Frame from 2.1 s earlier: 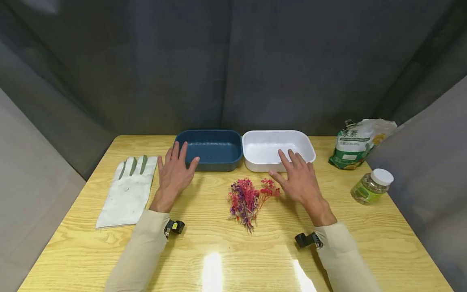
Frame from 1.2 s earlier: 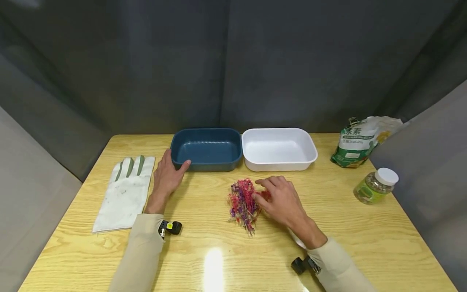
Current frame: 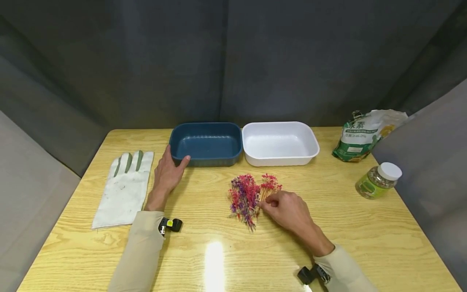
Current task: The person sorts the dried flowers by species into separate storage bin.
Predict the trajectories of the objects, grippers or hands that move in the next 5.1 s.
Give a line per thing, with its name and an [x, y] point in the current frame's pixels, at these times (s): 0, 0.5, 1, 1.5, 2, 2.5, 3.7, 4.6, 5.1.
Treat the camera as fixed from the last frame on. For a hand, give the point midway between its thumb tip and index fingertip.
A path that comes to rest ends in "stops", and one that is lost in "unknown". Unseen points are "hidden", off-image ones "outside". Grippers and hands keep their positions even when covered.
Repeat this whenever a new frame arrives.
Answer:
pink dried flower sprig: [269, 184] [267, 181] [265, 174] [273, 163] [268, 166] [268, 162] [227, 127] [217, 139] [219, 140]
right hand: [268, 202] [269, 198] [274, 191] [279, 183] [277, 184] [273, 182] [237, 141] [234, 138] [243, 149]

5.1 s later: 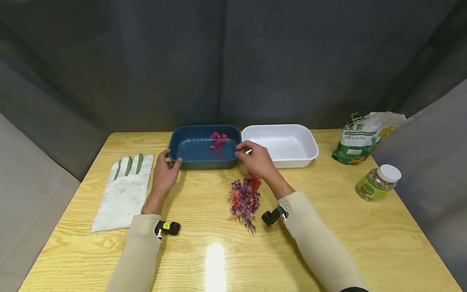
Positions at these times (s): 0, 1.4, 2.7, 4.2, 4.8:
pink dried flower sprig: [254, 181] [255, 178] [255, 166] [248, 153] [240, 140]
right hand: [243, 151] [261, 190] [266, 182] [259, 168] [252, 150]

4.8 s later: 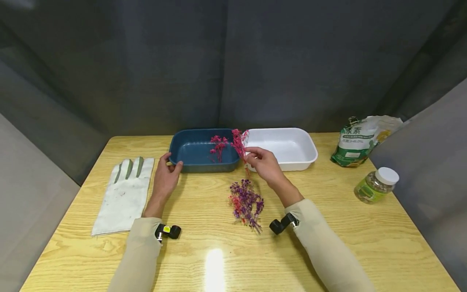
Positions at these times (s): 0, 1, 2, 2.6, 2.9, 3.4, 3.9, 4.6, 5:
pink dried flower sprig: [239, 143] [199, 154] stops
pink dried flower sprig: [237, 204] [237, 204] [237, 204] [237, 204] [237, 204] [237, 204] [235, 203] [235, 202] [236, 191]
right hand: [251, 152] [230, 143] [246, 166] [249, 183] [249, 195] [245, 206] [243, 210] [248, 205] [246, 195]

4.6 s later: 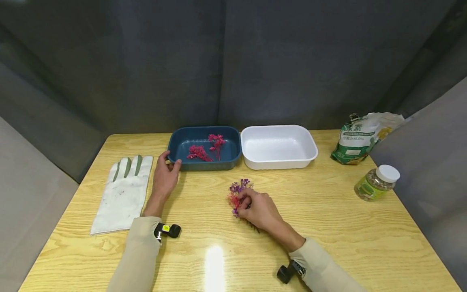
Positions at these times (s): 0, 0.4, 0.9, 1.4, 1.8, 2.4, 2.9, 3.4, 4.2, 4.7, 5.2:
pink dried flower sprig: [234, 200] [235, 190] [240, 178] [237, 153] [230, 141] [217, 150] [213, 153] stops
left hand: [183, 155] [182, 155] [183, 155] [183, 155] [183, 155] [183, 155] [183, 155] [183, 153] [204, 153] [224, 164] [241, 178]
right hand: [247, 203] [245, 193] [249, 180] [247, 156] [240, 145] [232, 143] [235, 151] [238, 164] [255, 167] [267, 161] [288, 153]

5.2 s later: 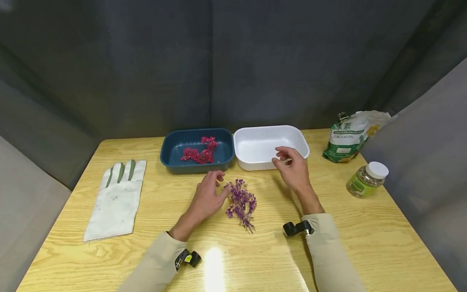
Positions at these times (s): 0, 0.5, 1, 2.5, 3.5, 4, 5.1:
purple dried flower bunch: [242, 202] [244, 202] [241, 200] [242, 197] [245, 195] [242, 191] [244, 189]
left hand: [234, 180] [244, 197] [243, 199] [239, 203] [237, 196] [238, 198] [240, 194]
right hand: [280, 153] [301, 152] [306, 154] stops

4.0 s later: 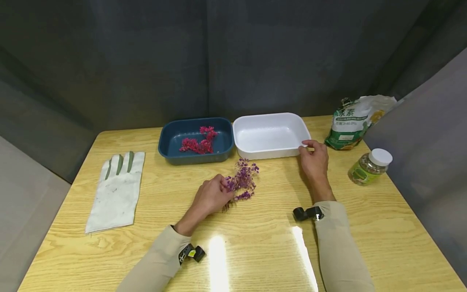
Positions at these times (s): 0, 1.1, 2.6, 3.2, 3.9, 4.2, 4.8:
purple dried flower bunch: [242, 182] [244, 180] [248, 181] [251, 185] [249, 185] [250, 189] [251, 188]
left hand: [238, 190] [240, 186] [243, 190] [243, 191] [242, 191] [244, 197] [245, 197]

